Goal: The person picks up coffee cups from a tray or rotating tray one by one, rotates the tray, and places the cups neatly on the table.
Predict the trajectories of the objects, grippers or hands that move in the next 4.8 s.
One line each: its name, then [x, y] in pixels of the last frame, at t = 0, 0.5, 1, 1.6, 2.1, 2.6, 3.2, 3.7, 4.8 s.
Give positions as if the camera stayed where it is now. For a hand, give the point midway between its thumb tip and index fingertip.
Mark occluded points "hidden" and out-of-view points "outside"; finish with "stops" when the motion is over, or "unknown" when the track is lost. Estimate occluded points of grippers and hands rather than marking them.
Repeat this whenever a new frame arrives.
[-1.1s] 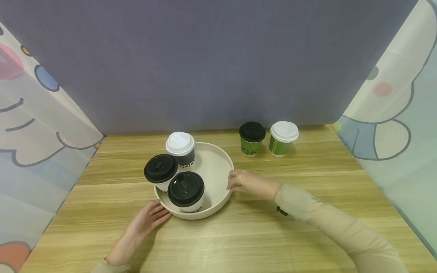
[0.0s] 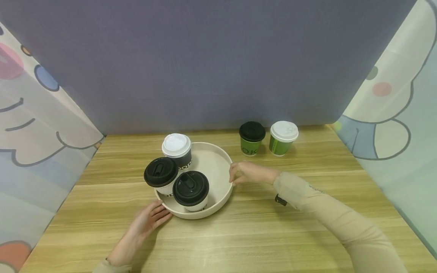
white cup with black lid: [192, 192] [192, 192] [192, 192] [192, 192] [192, 192] [191, 193] [191, 193] [192, 192] [209, 171]
right hand: [231, 187] [228, 183] [218, 178] [198, 178] [184, 189] [177, 197] [176, 201] [177, 200] [197, 175]

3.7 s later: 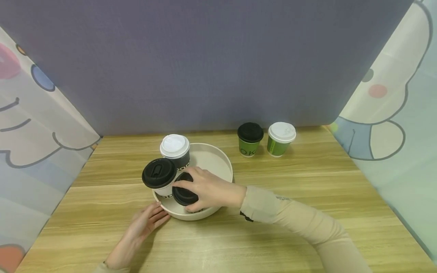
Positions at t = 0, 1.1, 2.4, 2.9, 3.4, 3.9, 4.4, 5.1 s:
white cup with black lid: [190, 193] [208, 172] [258, 156] [275, 157] [285, 158] [290, 160] stops
right hand: [176, 201] [196, 175] [253, 151] [271, 151] [283, 152] [288, 154] [290, 156] [291, 157]

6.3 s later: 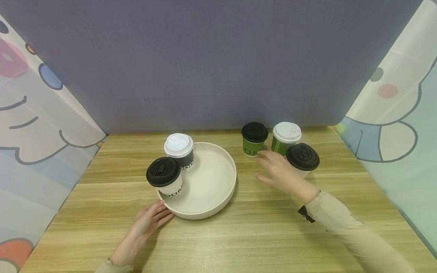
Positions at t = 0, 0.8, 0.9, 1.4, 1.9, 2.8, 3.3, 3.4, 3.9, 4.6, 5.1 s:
white cup with black lid: [166, 177] [166, 177] [166, 177] [166, 177] [166, 177] [166, 177] [166, 177] [166, 177] [166, 177] [167, 181] [169, 186]
left hand: [160, 205] [162, 205] [161, 205] [161, 205] [161, 205] [157, 201] [148, 183] [147, 179] [152, 174] [151, 181] [151, 186]
right hand: [255, 170] [224, 189] [220, 191] [203, 207] [198, 216] [200, 219] [200, 219] [200, 219] [200, 219] [207, 216] [215, 211]

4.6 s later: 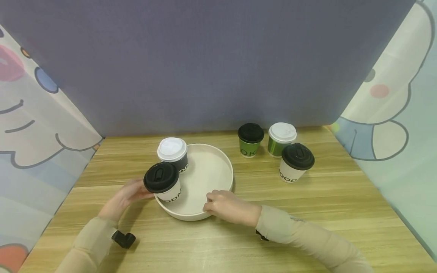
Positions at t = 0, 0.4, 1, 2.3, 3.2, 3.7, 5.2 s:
white cup with black lid: [164, 183] [167, 187] [170, 191] [181, 194] [182, 194] [182, 194] hidden
dark gray cup with white lid: [174, 156] [171, 159] [168, 163] [163, 173] stops
left hand: [148, 183] [148, 188] [152, 196] [159, 209] stops
right hand: [205, 217] [212, 212] [220, 205] [230, 188] [204, 177] [185, 181] unknown

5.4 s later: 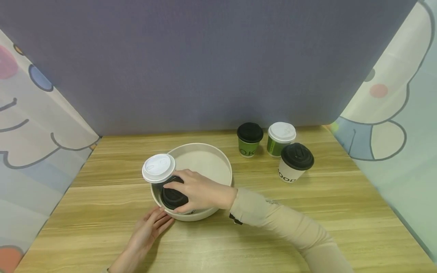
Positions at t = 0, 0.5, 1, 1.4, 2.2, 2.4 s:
white cup with black lid: [179, 195] [179, 194] [187, 185] [198, 175] [224, 159] [231, 158]
right hand: [166, 203] [166, 203] [176, 190] [187, 178] [217, 157] [223, 155]

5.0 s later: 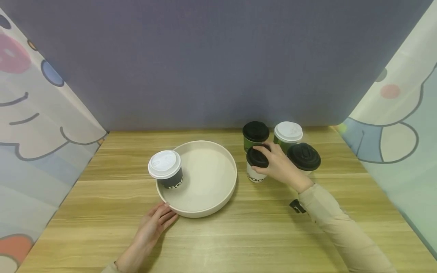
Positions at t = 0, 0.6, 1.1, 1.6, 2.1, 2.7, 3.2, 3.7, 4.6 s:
right hand: [254, 159] [253, 159] [248, 156] [232, 168] [219, 178] [204, 196] [196, 210] [191, 217] [191, 216]

